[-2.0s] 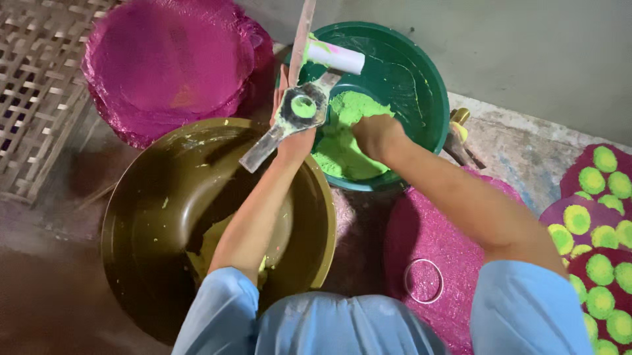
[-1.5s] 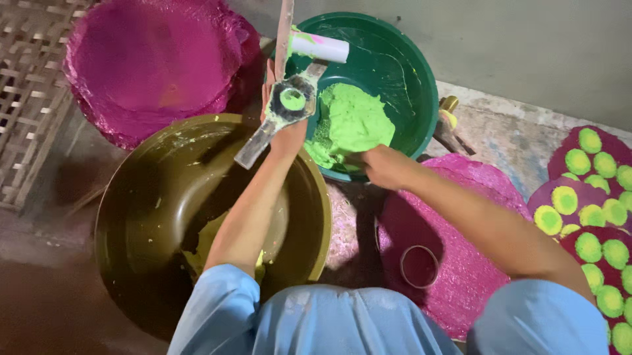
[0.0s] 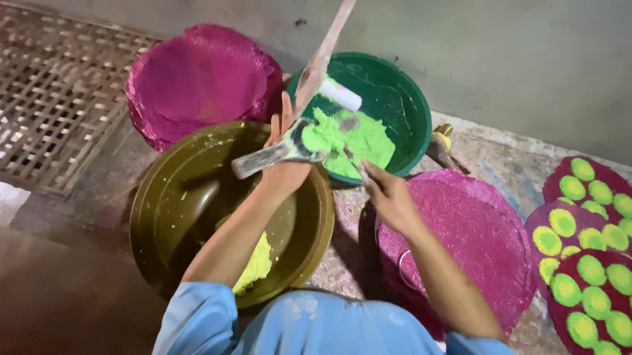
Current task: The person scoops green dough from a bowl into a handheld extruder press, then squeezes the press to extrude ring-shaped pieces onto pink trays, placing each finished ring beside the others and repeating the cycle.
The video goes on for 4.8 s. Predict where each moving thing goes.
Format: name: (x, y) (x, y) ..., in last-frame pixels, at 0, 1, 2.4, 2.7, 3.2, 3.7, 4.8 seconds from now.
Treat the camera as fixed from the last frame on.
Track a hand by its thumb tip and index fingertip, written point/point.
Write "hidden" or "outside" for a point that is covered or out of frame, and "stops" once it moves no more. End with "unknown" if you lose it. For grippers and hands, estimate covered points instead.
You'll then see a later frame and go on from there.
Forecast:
metal hand extruder press: (301, 136) (312, 167) (400, 268) outside (519, 307) (466, 276) (455, 279)
narrow dough spatula: (357, 166) (379, 183) (385, 155) (385, 155) hidden hidden hidden
left hand: (312, 148)/(303, 116) (318, 182)/(321, 150) (401, 285)/(403, 255) outside/(459, 326) (468, 301)/(506, 236) (391, 218)/(407, 215) (394, 222)/(409, 223)
right hand: (364, 185)/(362, 165) (355, 190)/(351, 178) (522, 270)/(502, 200) outside (587, 328)/(511, 318) (513, 290)/(499, 315) (493, 293)/(498, 318)

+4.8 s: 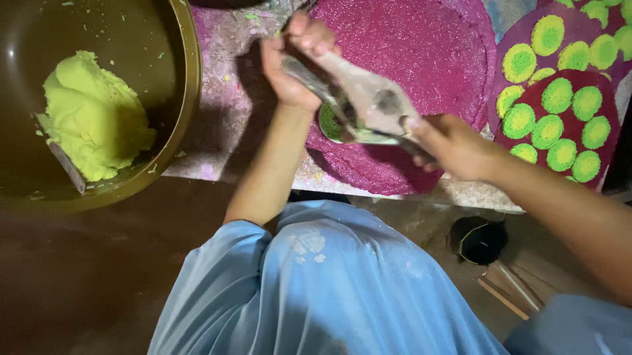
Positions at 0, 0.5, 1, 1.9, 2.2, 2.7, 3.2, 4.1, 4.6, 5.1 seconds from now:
metal hand extruder press: (367, 110) (494, 108) (518, 144) (378, 124) (346, 85) (357, 70) (366, 90) (425, 95) (261, 257) (43, 41)
thin white ring mold: (337, 122) (343, 119) (344, 26) stops
round pink mesh tray: (397, 91) (397, 91) (392, 85) (386, 83) stops
left hand: (278, 33)/(298, 32) (341, 151)/(353, 71) (295, 66)/(286, 25) (263, 15)/(329, 17) outside/(262, 9) outside/(282, 9) (267, 12)/(304, 25) (372, 143)/(393, 84) (244, 246)/(242, 219) (52, 119)/(95, 90)
right hand: (413, 123)/(417, 150) (552, 168)/(473, 139) (557, 206)/(474, 169) (417, 135)/(396, 167) (382, 97)/(398, 132) (385, 90)/(397, 86) (407, 104)/(404, 105) (435, 166)/(436, 155) (322, 283)/(322, 225) (294, 49)/(287, 37)

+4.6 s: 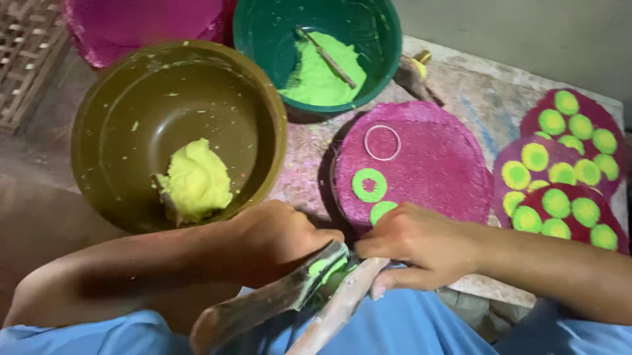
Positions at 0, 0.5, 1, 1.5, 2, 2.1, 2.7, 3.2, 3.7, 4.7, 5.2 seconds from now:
metal hand extruder press: (328, 281) (226, 135) (277, 113) (272, 120) (254, 41) (239, 27) (249, 33) (251, 31) (276, 78) (227, 47) (248, 41)
narrow dough spatula: (327, 58) (327, 58) (327, 58) (327, 58) (327, 58) (327, 58) (321, 85) (316, 109) (340, 78) (276, 47) (307, 74)
left hand: (315, 272)/(315, 253) (206, 176)/(233, 163) (272, 145)/(274, 125) (274, 149)/(276, 130) (268, 40)/(258, 10) (261, 28)/(251, 4) (271, 30)/(247, 5) (273, 28)/(249, 1) (283, 91)/(283, 50) (245, 55)/(233, 24) (268, 49)/(258, 17)
right hand: (377, 299)/(373, 263) (362, 150)/(361, 143) (324, 123)/(322, 99) (311, 112)/(315, 88) (275, 52)/(252, 33) (303, 24)/(283, 4) (334, 59)/(333, 55) (329, 118)/(331, 118) (358, 77)/(355, 74) (318, 80)/(313, 60) (311, 85)/(309, 66)

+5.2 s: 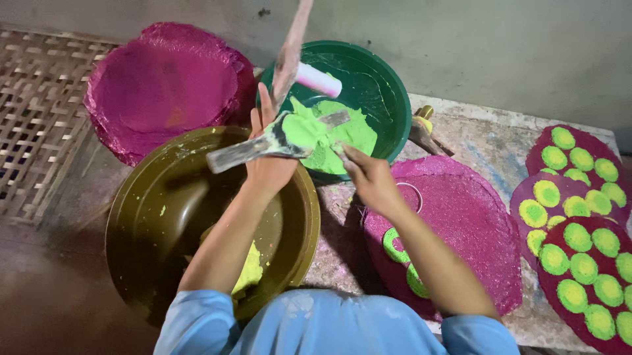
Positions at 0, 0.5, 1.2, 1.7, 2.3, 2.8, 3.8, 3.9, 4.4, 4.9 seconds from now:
metal hand extruder press: (284, 133) (248, 101) (387, 340) (487, 292) (563, 280) (547, 287) (443, 255) (436, 252) (441, 244) (443, 254)
narrow dough spatula: (341, 155) (346, 132) (388, 172) stops
thin white ring mold: (406, 199) (406, 199) (406, 199) (406, 199) (406, 199) (402, 256) (457, 268) stops
left hand: (303, 137)/(293, 112) (270, 129)/(269, 122) (381, 342)/(383, 312) (446, 294)/(456, 259) (389, 263)/(363, 235) (401, 293)/(407, 274) (368, 200)/(382, 203) (359, 197)/(374, 203) (372, 188)/(383, 195) (378, 207)/(392, 210)
right hand: (346, 165)/(342, 147) (355, 128)/(349, 109) outside outside/(475, 320) (557, 345)/(535, 294) outside/(510, 308) (490, 266)/(477, 279) (480, 269)/(473, 298) (471, 263)/(475, 281) (483, 271)/(487, 291)

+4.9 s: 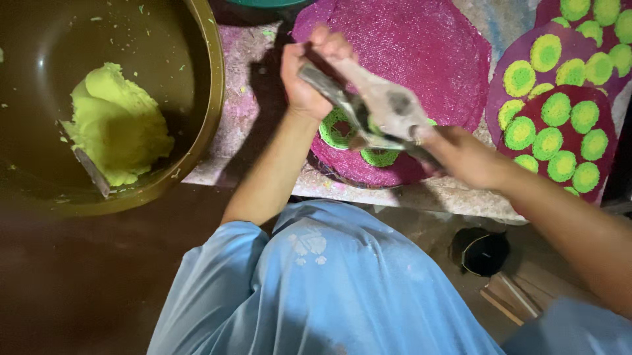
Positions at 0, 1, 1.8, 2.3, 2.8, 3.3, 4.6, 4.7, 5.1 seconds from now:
metal hand extruder press: (380, 111) (514, 147) (403, 124) (360, 94) (357, 79) (419, 76) (349, 267) (326, 258) (173, 66)
left hand: (301, 41)/(320, 47) (307, 100)/(310, 52) (325, 64)/(365, 37) (255, 9)/(284, 36) outside/(281, 17) (326, 33)/(348, 26) (320, 238)/(324, 230) (297, 240)/(294, 235) (98, 67)/(181, 63)
right hand: (424, 133)/(424, 155) (544, 197)/(468, 172) (446, 149)/(414, 172) (392, 113)/(399, 139) (383, 99)/(387, 95) (458, 97)/(455, 120) (416, 294)/(415, 243) (405, 293)/(403, 253) outside

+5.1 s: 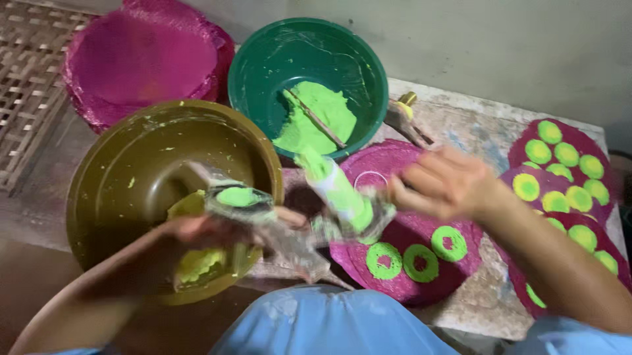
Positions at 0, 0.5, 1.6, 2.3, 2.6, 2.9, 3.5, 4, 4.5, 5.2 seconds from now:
metal hand extruder press: (272, 215) (241, 94) (244, 104) (264, 147) (289, 170) (249, 135) (253, 120) (244, 112) (318, 257) (412, 253)
narrow dough spatula: (315, 119) hidden (343, 130) (312, 151) (335, 177) (287, 124) (308, 163) (315, 153) stops
left hand: (228, 214)/(269, 209) (262, 106)/(250, 90) (247, 97)/(243, 78) (270, 157)/(266, 134) (297, 183)/(300, 154) (266, 143)/(255, 118) (270, 130)/(250, 91) (262, 146)/(264, 149) (317, 276)/(320, 253) (368, 259)/(388, 222)
right hand: (392, 179)/(394, 179) (318, 114)/(319, 113) (360, 134)/(348, 133) (372, 157)/(369, 154) (318, 191)/(313, 181) (341, 163)/(324, 132) (312, 167)/(305, 144) (311, 122)/(310, 97) (394, 289)/(381, 246) (443, 337)/(410, 294)

